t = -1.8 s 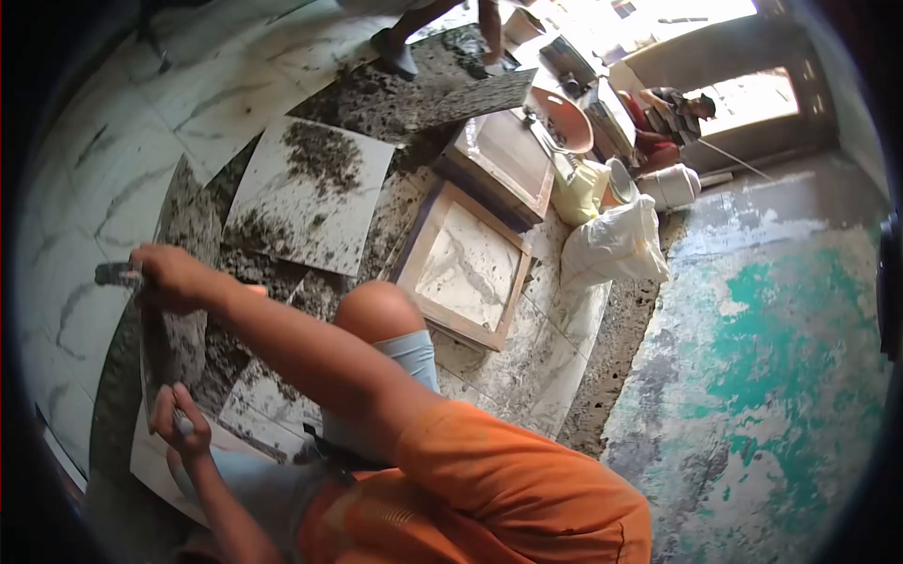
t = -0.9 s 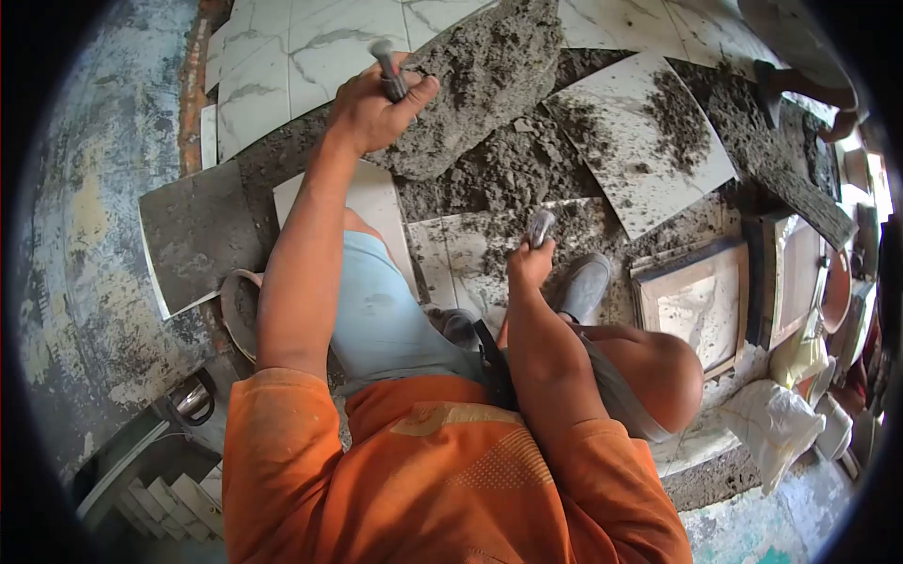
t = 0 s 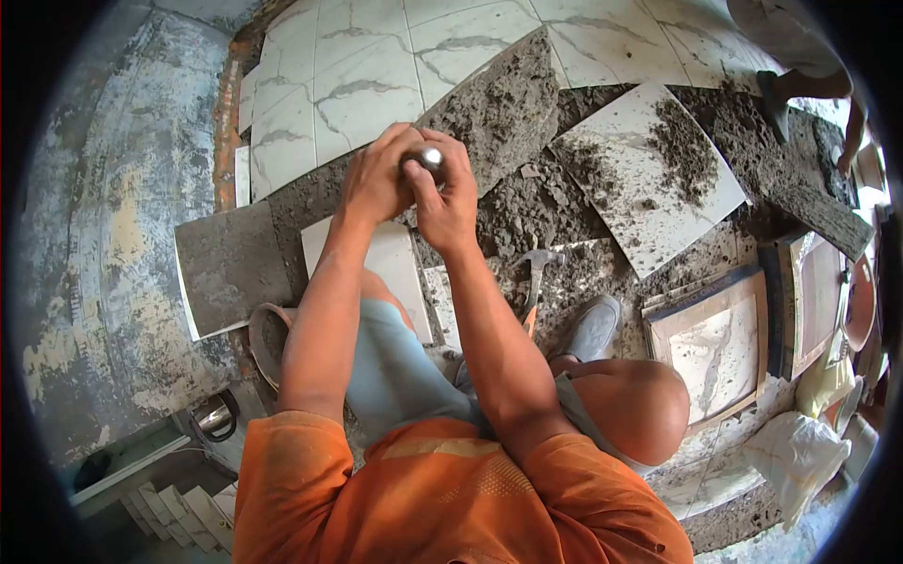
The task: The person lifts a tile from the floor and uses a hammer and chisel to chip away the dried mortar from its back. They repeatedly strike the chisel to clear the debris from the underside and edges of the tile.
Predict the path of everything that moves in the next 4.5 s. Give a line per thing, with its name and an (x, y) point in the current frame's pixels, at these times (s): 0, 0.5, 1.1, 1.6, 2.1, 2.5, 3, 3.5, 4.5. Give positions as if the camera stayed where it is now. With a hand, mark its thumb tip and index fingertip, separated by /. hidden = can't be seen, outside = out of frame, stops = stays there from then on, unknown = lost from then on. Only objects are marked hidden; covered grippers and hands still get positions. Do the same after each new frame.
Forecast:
mortar-caked floor tile: (487, 120) (458, 120) (455, 140) (439, 158) (448, 120) (462, 136) (441, 162) (413, 136) (398, 154)
metal chisel: (426, 162) (581, 93) (564, 113) (573, 90) (585, 60) (597, 31) (562, 50) (569, 34) (390, 126)
left hand: (431, 167)/(413, 133) (406, 119)/(388, 118) (386, 188)/(368, 187) (359, 234)/(347, 234) (386, 217)/(382, 217) (405, 214)/(404, 229) (384, 224)/(368, 213) (413, 148)/(388, 107) (415, 141)/(406, 121)
right hand: (410, 165)/(423, 142) (561, 63)/(559, 75) (550, 87)/(540, 96) (533, 99)/(516, 99) (571, 9)/(566, 14) (571, 22)/(572, 31) (541, 37)/(537, 51) outside/(556, 22) (344, 108)/(346, 115)

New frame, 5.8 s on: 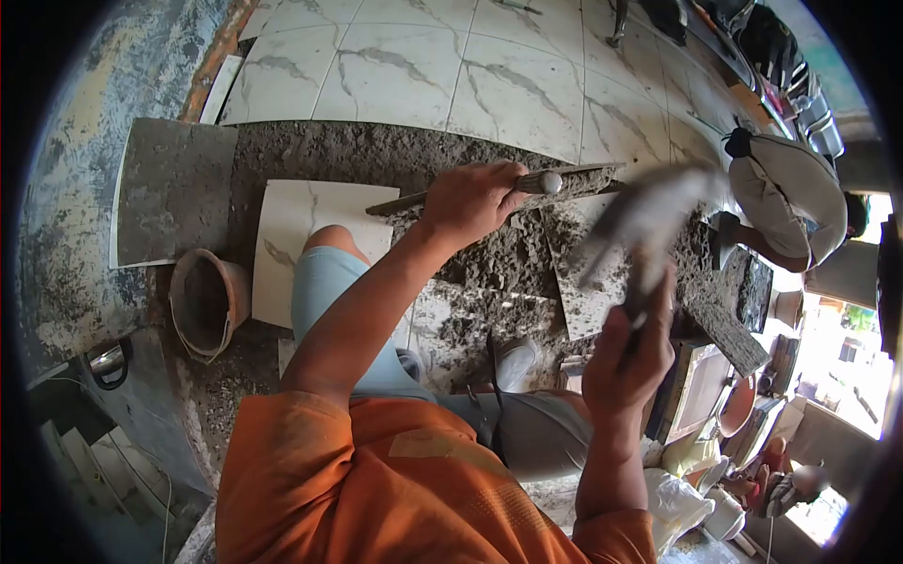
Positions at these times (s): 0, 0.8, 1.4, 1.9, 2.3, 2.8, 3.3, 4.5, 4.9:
mortar-caked floor tile: (525, 197) (527, 204) (510, 206) (500, 223) (528, 224) (546, 217) (552, 215) (543, 233) (534, 227)
claw hammer with orange handle: (645, 275) (632, 276) (608, 303) (612, 298) (594, 291) (609, 308) (603, 296) (652, 293) (649, 291)
metal chisel: (531, 183) (534, 193) (521, 199) hidden hidden hidden (500, 220) (494, 190) (481, 187)
left hand: (522, 193)/(520, 174) (526, 201)/(519, 190) (519, 205)/(523, 193) (518, 212)/(526, 192) (523, 215)/(522, 197) (516, 215)/(527, 198) (522, 225)/(529, 205) (527, 208)/(518, 202) (511, 201)/(504, 199)
right hand: (616, 308)/(655, 261) (610, 312)/(638, 255) (590, 318)/(613, 270) (595, 326)/(624, 277) (592, 321)/(615, 274) (600, 331)/(622, 286) (593, 333)/(614, 291) (639, 315)/(664, 282) (633, 314)/(662, 280)

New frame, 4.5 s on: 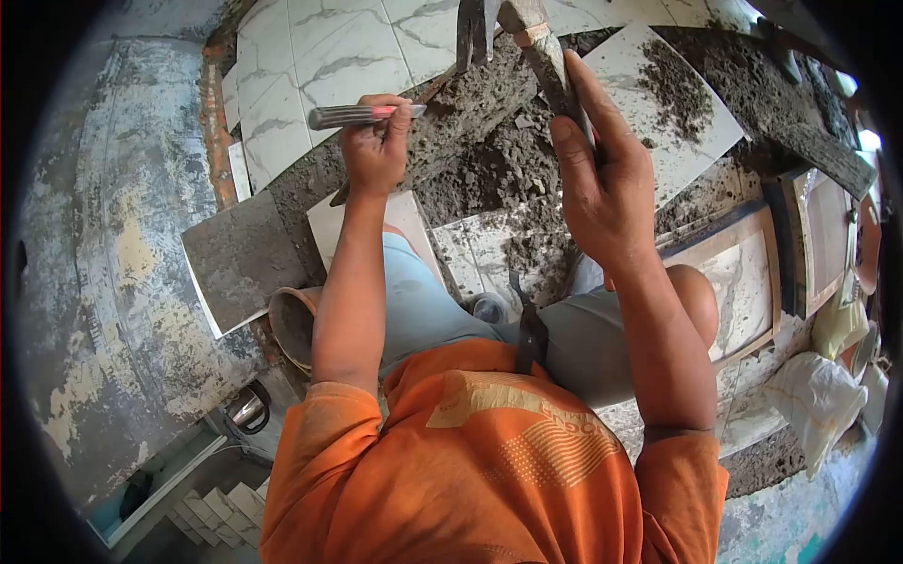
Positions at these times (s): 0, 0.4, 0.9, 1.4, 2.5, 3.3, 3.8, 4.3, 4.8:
mortar-caked floor tile: (451, 113) (440, 114) (442, 105) (429, 114) (416, 114) (414, 137) (450, 108) (462, 88) (416, 118)
claw hammer with orange handle: (557, 85) (533, 83) (423, 164) (500, 49) (426, 40) (439, 167) (423, 191) (469, 148) (527, 117)
metal chisel: (364, 114) (356, 120) (353, 116) (350, 113) (368, 147) (403, 125) (396, 127) (389, 128) (368, 132)
left hand: (409, 105)/(402, 106) (394, 109)/(389, 112) (420, 121)/(409, 113) (395, 105)/(385, 113) (395, 128)/(377, 123) (403, 139)/(394, 120) (392, 141)/(389, 118) (405, 136)/(390, 114) (393, 126)/(383, 126)
right hand: (560, 122)/(570, 62) (537, 124)/(544, 58) (473, 205)/(417, 139) (476, 68)/(502, 14) (420, 67)/(430, 25) (438, 191)/(430, 122) (433, 214)/(421, 137) (478, 184)/(476, 129) (520, 150)/(534, 96)

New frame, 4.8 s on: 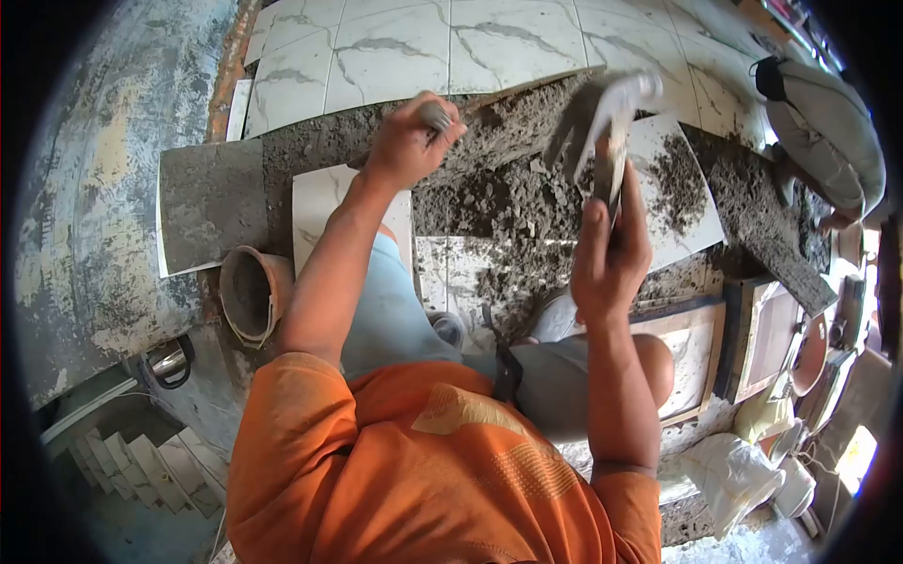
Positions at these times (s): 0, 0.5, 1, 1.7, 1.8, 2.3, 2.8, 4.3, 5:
mortar-caked floor tile: (487, 130) (476, 117) (480, 115) (500, 108) (499, 109) (488, 113) (475, 127) (534, 120) (530, 113)
claw hammer with orange handle: (610, 180) (529, 225) (575, 231) (588, 77) (592, 78) (688, 79) (631, 120) (614, 110) (606, 100)
metal chisel: (436, 121) (493, 145) (471, 110) (443, 82) (445, 77) (541, 91) (543, 99) (508, 69) (496, 108)
left hand: (462, 127)/(453, 122) (467, 147)/(468, 125) (463, 126)/(459, 105) (483, 100)/(467, 96) (498, 84)/(483, 82) (535, 93)/(531, 84) (539, 103)/(540, 87) (542, 92)/(535, 87) (533, 109)/(524, 101)
right hand: (595, 204)/(620, 166) (520, 250)/(542, 216) (549, 241)/(567, 195) (564, 75)/(567, 58) (567, 74)/(567, 57) (655, 79)/(641, 82) (634, 146)/(643, 117) (589, 96)/(607, 84) (580, 85)/(600, 79)

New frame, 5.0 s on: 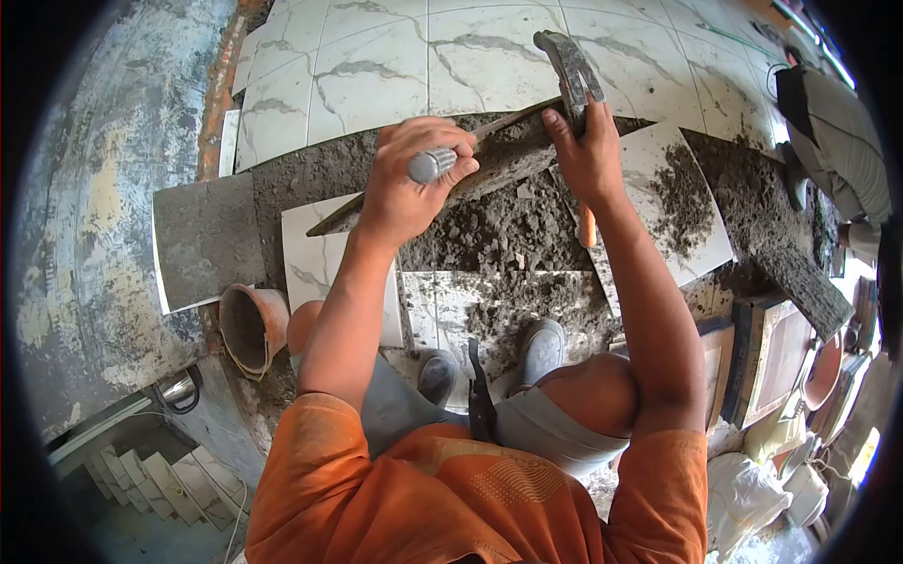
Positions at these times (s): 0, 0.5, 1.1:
mortar-caked floor tile: (483, 158) (492, 168) (462, 169)
claw hammer with orange handle: (580, 127) (580, 127) (599, 210)
metal chisel: (435, 164) (486, 88) hidden
left hand: (478, 158)/(468, 149) (526, 115)/(510, 108) (531, 125)/(517, 110)
right hand: (545, 112)/(572, 100) (549, 112)/(572, 96) (584, 209)/(604, 185)

